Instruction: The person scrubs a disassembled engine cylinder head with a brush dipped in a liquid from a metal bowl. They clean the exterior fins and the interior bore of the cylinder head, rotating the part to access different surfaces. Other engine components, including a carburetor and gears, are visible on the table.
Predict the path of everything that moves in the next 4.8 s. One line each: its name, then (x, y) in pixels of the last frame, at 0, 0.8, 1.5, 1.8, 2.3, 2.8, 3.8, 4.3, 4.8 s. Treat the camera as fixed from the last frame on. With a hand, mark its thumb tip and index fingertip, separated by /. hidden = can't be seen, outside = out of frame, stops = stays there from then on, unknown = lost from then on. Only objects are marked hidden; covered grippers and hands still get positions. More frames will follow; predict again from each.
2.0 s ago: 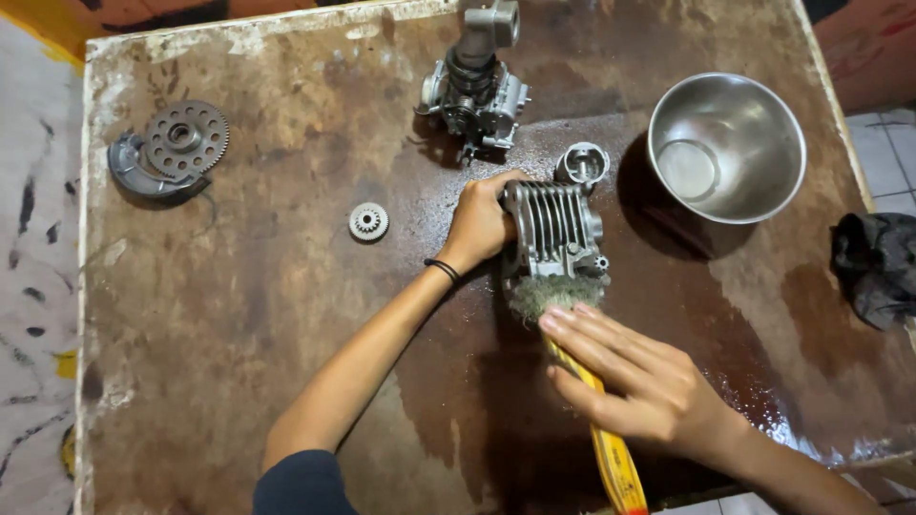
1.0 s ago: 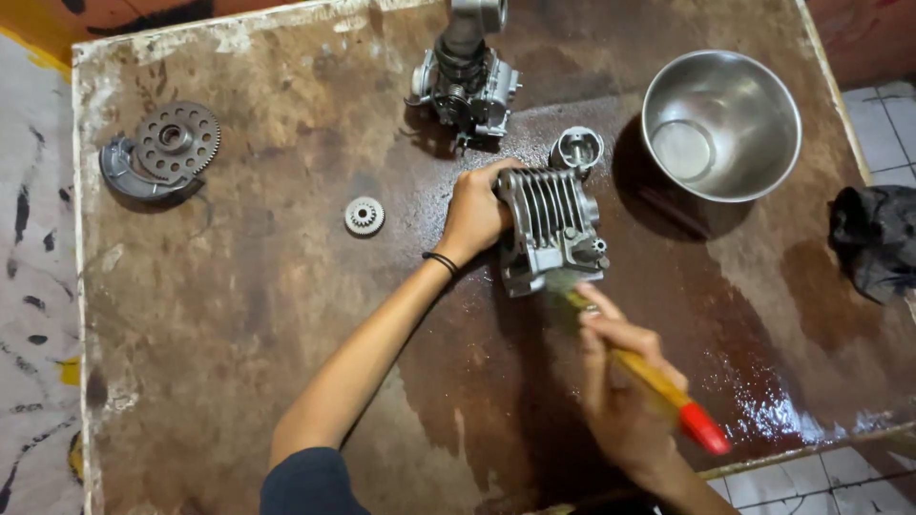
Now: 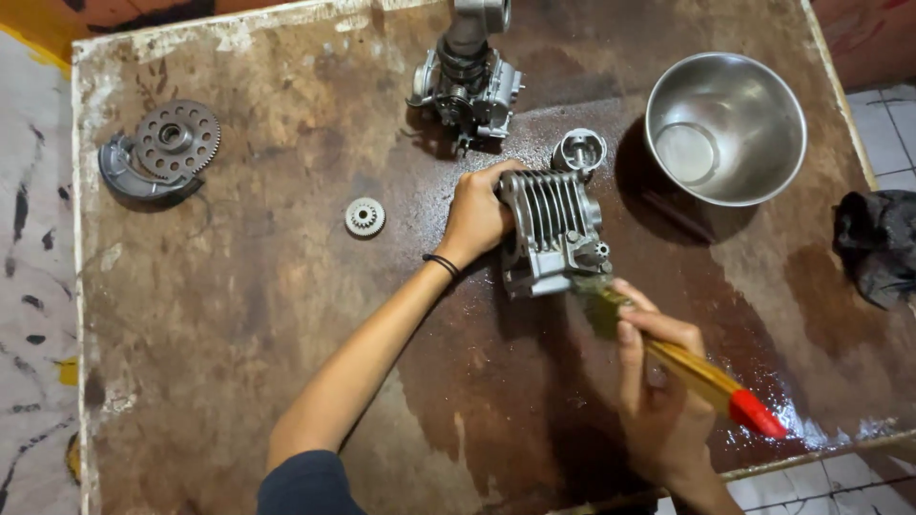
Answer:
yellow paintbrush with red tip: (673, 358) (636, 358) (699, 328) (656, 335) (658, 319) (664, 315) (652, 340) (653, 340) (673, 336)
right hand: (630, 319)/(639, 307) (579, 334)/(587, 323) (628, 319)/(630, 299) (603, 322)/(605, 308) (608, 316)/(607, 307) (611, 307)/(611, 298) (599, 321)/(604, 307) (605, 322)/(607, 307) (624, 319)/(631, 305)

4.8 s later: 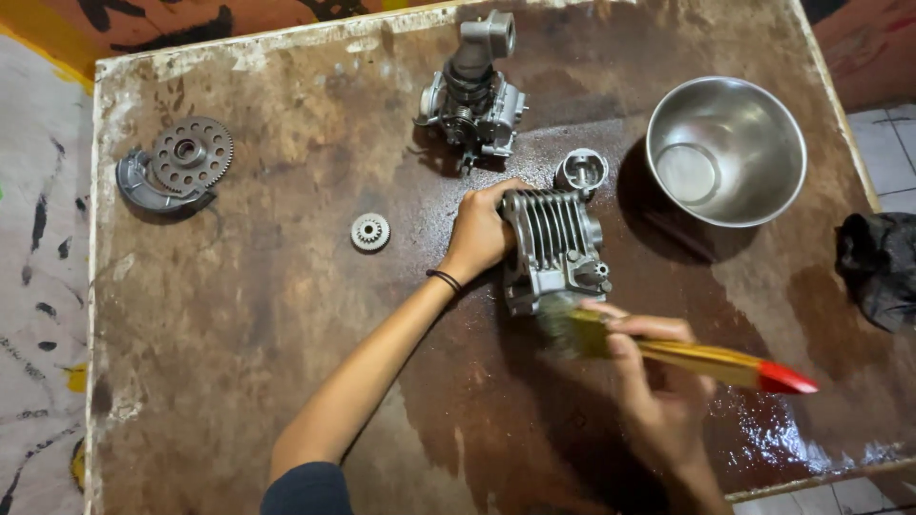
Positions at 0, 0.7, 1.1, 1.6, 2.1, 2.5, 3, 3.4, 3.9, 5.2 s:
yellow paintbrush with red tip: (673, 353) (645, 368) (627, 335) (604, 335) (610, 338) (634, 325) (640, 360) (667, 376) (674, 377) (599, 388)
right hand: (623, 335)/(631, 322) (597, 336)/(608, 327) (582, 316)/(594, 301) (566, 310)/(572, 298) (568, 326)/(573, 307) (582, 320)/(588, 306) (600, 340)/(597, 321) (615, 343)/(627, 334) (627, 343)/(640, 329) (559, 353)/(568, 346)

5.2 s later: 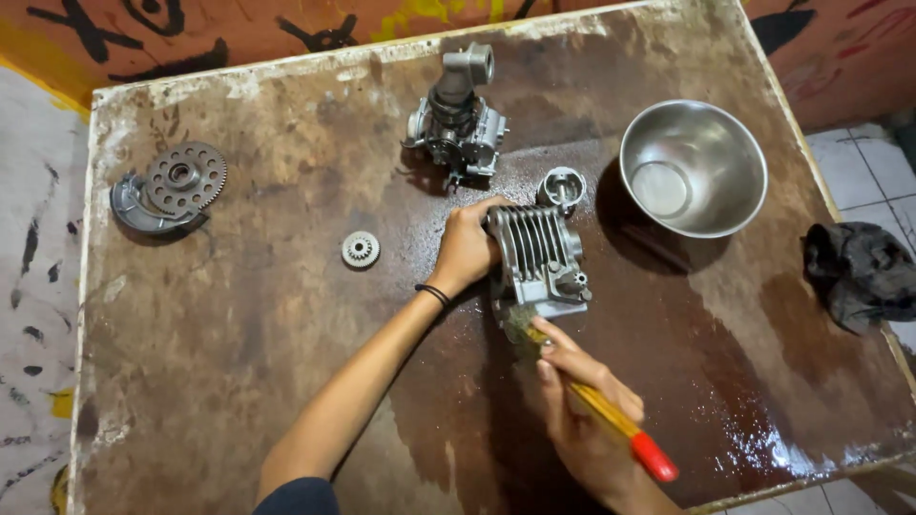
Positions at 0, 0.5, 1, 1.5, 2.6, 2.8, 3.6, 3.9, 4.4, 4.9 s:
yellow paintbrush with red tip: (587, 392) (570, 402) (595, 404) (609, 396) (597, 390) (645, 376) (628, 382) (669, 376) (670, 376) (648, 382)
right hand: (547, 359)/(555, 351) (542, 364)/(551, 353) (562, 362)/(576, 355) (583, 355)/(596, 349) (566, 354)/(577, 346) (590, 350)/(600, 337) (590, 352)/(604, 338) (612, 348)/(625, 334) (611, 346)/(621, 335) (592, 355)/(605, 343)

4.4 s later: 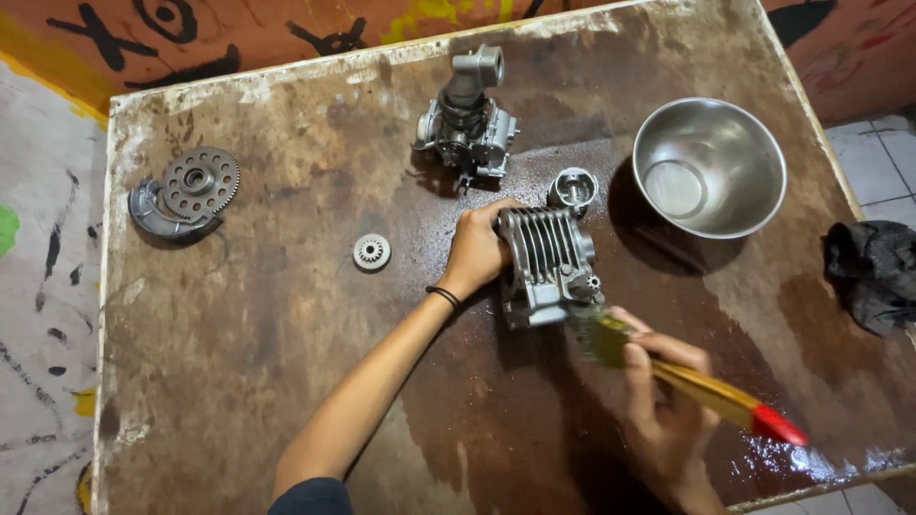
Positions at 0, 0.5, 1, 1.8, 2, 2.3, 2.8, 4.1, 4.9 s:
yellow paintbrush with red tip: (684, 379) (661, 385) (632, 390) (684, 386) (647, 378) (674, 386) (677, 394) (621, 396) (707, 358)
right hand: (623, 348)/(633, 337) (604, 357)/(617, 346) (584, 362)/(597, 353) (637, 351)/(649, 342) (605, 352)/(613, 341) (629, 350)/(640, 341) (635, 357)/(650, 348) (564, 369)/(583, 360) (648, 339)/(657, 327)

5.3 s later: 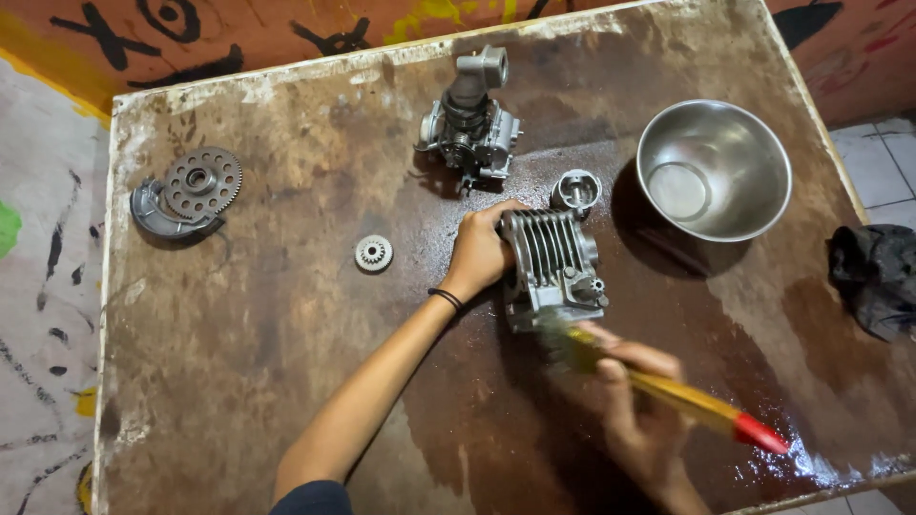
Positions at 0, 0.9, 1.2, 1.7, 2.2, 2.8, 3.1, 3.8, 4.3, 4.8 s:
yellow paintbrush with red tip: (655, 386) (657, 399) (684, 392) (599, 423) (597, 419) (605, 361) (632, 363) (607, 354) (599, 357) (609, 386)
right hand: (600, 368)/(611, 353) (623, 365)/(639, 355) (625, 361)/(640, 347) (554, 388)/(565, 375) (524, 390)/(527, 374) (569, 341)/(575, 321) (581, 356)/(587, 335) (572, 336)/(579, 316) (563, 337)/(572, 316) (568, 362)/(577, 338)

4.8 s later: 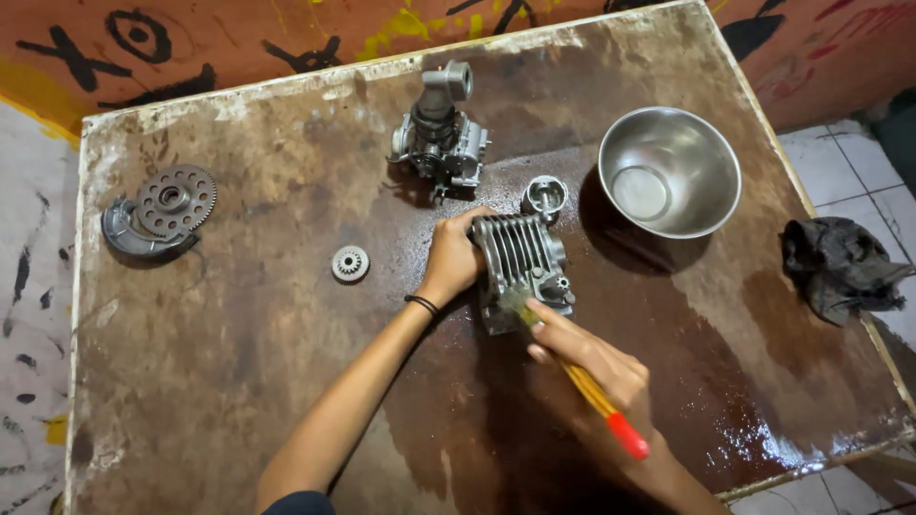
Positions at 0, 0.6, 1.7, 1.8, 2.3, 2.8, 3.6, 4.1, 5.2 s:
yellow paintbrush with red tip: (572, 370) (579, 378) (636, 410) (645, 411) (623, 402) (567, 402) (674, 358) (692, 131) (580, 271)
finned metal engine cylinder head: (522, 272) (523, 271) (525, 275) (525, 277) (522, 271) (512, 267) (478, 273) (468, 284) (498, 279)
left hand: (494, 234)/(497, 220) (500, 236)/(500, 221) (497, 239)/(499, 225) (499, 241)/(501, 225) (476, 264)/(500, 219) (594, 275)/(567, 229) (467, 277)/(481, 227) (412, 300)/(431, 249) (483, 320)/(471, 239)
right hand: (534, 351)/(541, 326) (538, 357)/(545, 329) (590, 375)/(604, 360) (623, 391)/(634, 376) (584, 384)/(592, 374) (530, 382)/(531, 361) (628, 336)/(638, 324) (671, 135)/(673, 131) (552, 290)/(557, 270)

